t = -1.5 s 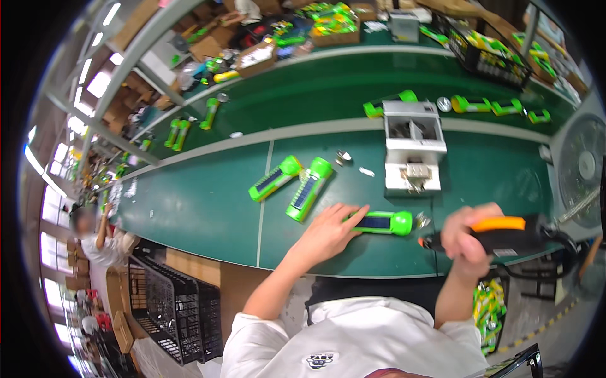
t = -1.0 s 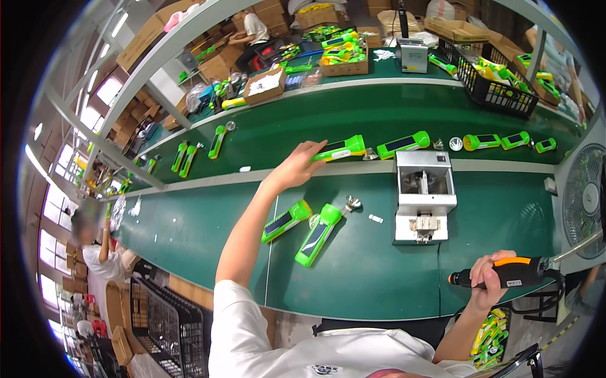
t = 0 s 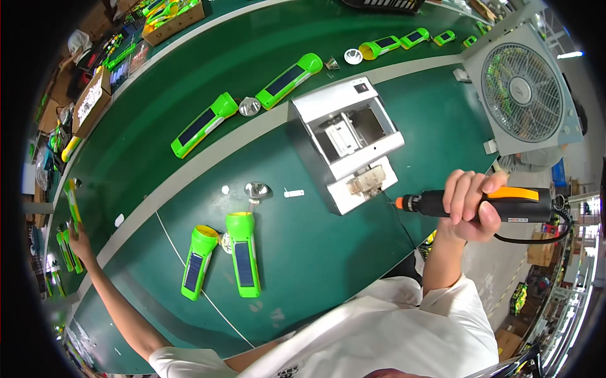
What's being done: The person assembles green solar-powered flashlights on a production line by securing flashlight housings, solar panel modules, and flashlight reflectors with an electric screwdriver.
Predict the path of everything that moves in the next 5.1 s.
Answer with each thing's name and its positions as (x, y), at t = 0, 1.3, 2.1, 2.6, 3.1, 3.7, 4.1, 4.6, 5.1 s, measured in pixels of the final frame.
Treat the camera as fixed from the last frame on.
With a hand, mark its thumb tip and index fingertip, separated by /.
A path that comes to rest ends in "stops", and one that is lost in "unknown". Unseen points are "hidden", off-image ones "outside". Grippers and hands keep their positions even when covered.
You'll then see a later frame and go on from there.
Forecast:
black and orange electric screwdriver: (483, 204) (452, 184) (407, 217) (398, 241) (446, 245) (467, 207) (453, 194) (409, 253) (411, 254)
green solar flashlight: (73, 203) (382, 235) (360, 236) (353, 243) (365, 236) (369, 226) (366, 230) (352, 232) (353, 232)
left hand: (78, 221)/(71, 216) (353, 246)/(345, 217) (353, 247)/(337, 217) (351, 244)/(334, 215) (352, 245)/(338, 218) (351, 251)/(338, 226) (345, 245)/(336, 225) stops
right hand: (484, 208)/(491, 185) (422, 197)/(411, 169) (372, 232)/(374, 211) (354, 257)/(366, 236) (429, 257)/(437, 224) (438, 207)/(448, 179) (436, 201)/(432, 173) (388, 261)/(391, 237) (397, 264)/(400, 235)

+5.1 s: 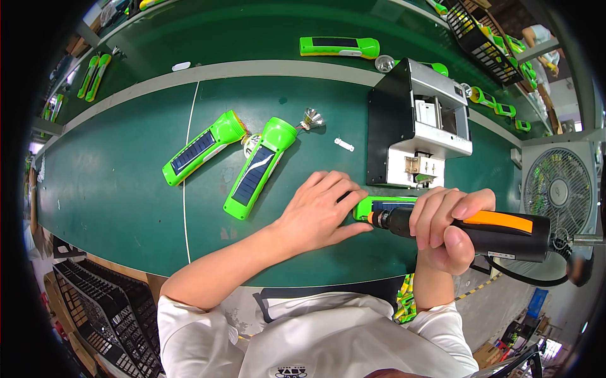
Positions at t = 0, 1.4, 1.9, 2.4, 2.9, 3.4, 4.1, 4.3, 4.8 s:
black and orange electric screwdriver: (469, 231) (468, 242) (457, 240) (440, 244) (433, 234) (516, 226) (520, 221) (519, 150) (518, 195)
green solar flashlight: (388, 205) (392, 206) (390, 205) (378, 204) (368, 207) (385, 211) (390, 213) stops
left hand: (359, 224)/(365, 197) (360, 223)/(376, 195) (359, 224)/(379, 191) (357, 222)/(372, 193) (360, 222)/(373, 190) (346, 221)/(360, 197) (377, 231)/(393, 203) (374, 229)/(391, 201) (378, 224)/(391, 203)
right hand: (452, 236)/(463, 208) (447, 245)/(461, 221) (421, 240)/(441, 222) (382, 240)/(399, 231) (377, 235)/(388, 226) (511, 220)/(519, 199) (502, 206)/(517, 189) (480, 140)/(480, 120) (493, 188)/(496, 164)

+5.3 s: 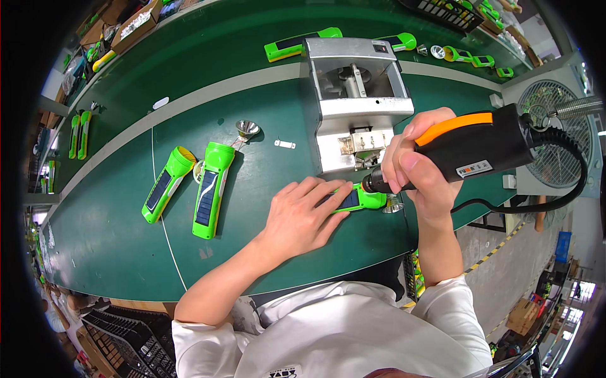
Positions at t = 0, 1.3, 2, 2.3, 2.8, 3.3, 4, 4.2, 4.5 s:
black and orange electric screwdriver: (454, 150) (485, 181) (479, 149) (467, 172) (458, 186) (440, 201) (486, 227) (493, 231) (476, 213)
green solar flashlight: (350, 198) (347, 198) (349, 195) (347, 195) (344, 196) (343, 196) (312, 217) (221, 217) (229, 47)
left hand: (342, 213)/(347, 189) (344, 213)/(350, 187) (342, 211)/(349, 190) (341, 212)/(350, 194) (341, 212)/(351, 194) (342, 213)/(352, 194) (290, 236)/(292, 204) (199, 246)/(180, 218) (205, 72)/(200, 47)
right hand: (408, 157)/(413, 129) (446, 161)/(468, 132) (426, 138)/(427, 117) (422, 169)/(425, 148) (409, 186)/(419, 159) (379, 205)/(393, 183) (450, 239)/(460, 206) (476, 238)/(477, 209) (463, 210)/(463, 189)

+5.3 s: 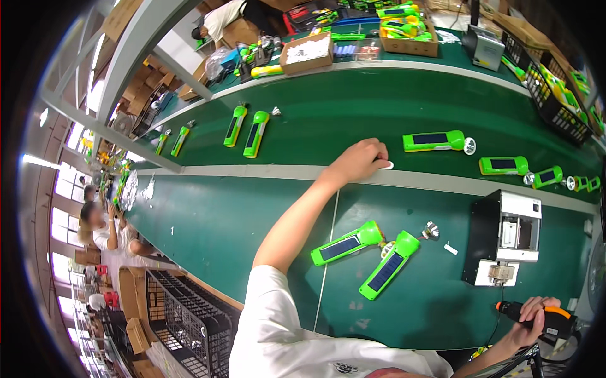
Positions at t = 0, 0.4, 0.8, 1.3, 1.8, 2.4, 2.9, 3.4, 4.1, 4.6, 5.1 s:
black and orange electric screwdriver: (540, 318) (539, 316) (542, 312) (556, 308) (557, 300) (556, 266) (526, 298) (520, 297) (505, 309) (533, 323) (549, 314)
green solar flashlight: (256, 134) (256, 134) (245, 130) (399, 283) (476, 309) (484, 306) (475, 306) (473, 306) (466, 306) (478, 305) (484, 303)
white oval plastic piece: (387, 165) (353, 203) stops
left hand: (388, 164)/(383, 160) (354, 183)/(353, 179) (245, 142)/(234, 131) (361, 300)/(375, 269) (447, 313)/(467, 295) (455, 309)/(465, 291) (455, 311)/(464, 281) (456, 312)/(465, 279) (458, 311)/(463, 280) (455, 309)/(461, 284) (453, 311)/(463, 290)
right hand: (542, 312)/(546, 301) (541, 308)/(546, 297) (541, 307)/(546, 296) (559, 302)/(567, 284) (553, 287)/(560, 270) (540, 260)/(543, 251) (509, 295)/(514, 279) (501, 296)/(509, 282) (475, 308)/(485, 298) (521, 321)/(534, 306) (547, 309)/(559, 294)

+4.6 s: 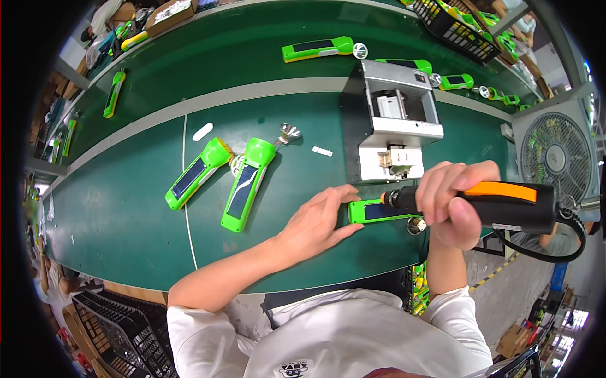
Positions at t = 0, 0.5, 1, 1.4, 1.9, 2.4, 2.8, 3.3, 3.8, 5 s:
black and orange electric screwdriver: (478, 204) (497, 192) (482, 126) (459, 202) (443, 203) (429, 219) (425, 222) (498, 205) (496, 187) (454, 170)
green solar flashlight: (382, 211) (389, 210) (389, 208) (383, 202) (378, 202) (371, 203) (365, 207) (362, 210) (364, 208) (367, 208)
left hand: (358, 227)/(351, 192) (355, 230)/(358, 200) (356, 227)/(360, 204) (357, 221)/(364, 199) (356, 222)/(364, 199) (355, 222)/(363, 198) (355, 222)/(362, 198) (324, 232)/(331, 207) (362, 226)/(365, 194) (364, 224)/(366, 199)
right hand: (455, 204)/(466, 179) (491, 184)/(499, 162) (447, 128)/(443, 109) (427, 203)/(433, 182) (407, 208)/(414, 188) (374, 222)/(384, 213) (369, 230)/(382, 216) (494, 196)/(500, 173) (461, 174)/(474, 151) (416, 178)/(421, 158)

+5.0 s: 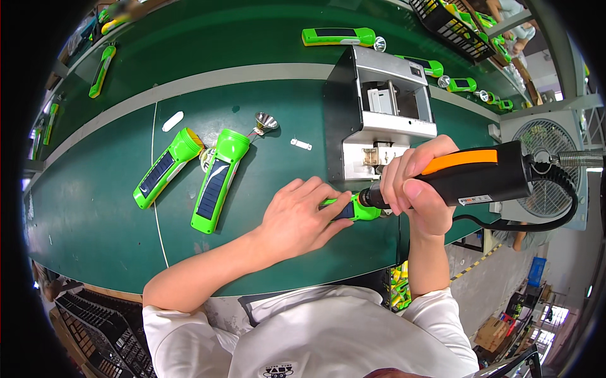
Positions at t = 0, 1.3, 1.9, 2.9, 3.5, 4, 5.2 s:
black and orange electric screwdriver: (452, 178) (490, 202) (481, 161) (446, 227) (406, 209) (468, 243) (495, 210)
green solar flashlight: (348, 207) (348, 208) (351, 210) (348, 211) (375, 253) (332, 320) outside
green solar flashlight: (101, 72) (101, 72) (101, 72) (101, 72) (101, 72) (101, 72) (202, 240)
left hand: (344, 224)/(348, 197) (339, 223)/(347, 194) (339, 222)/(347, 194) (337, 223)/(348, 196) (337, 221)/(338, 206) (235, 237)/(226, 202) (186, 247)/(165, 201)
right hand: (409, 183)/(415, 161) (483, 193)/(495, 168) (458, 166)/(454, 140) (389, 227)/(401, 209) (369, 222)/(374, 213) (449, 253)/(453, 235) (483, 204)/(490, 178)

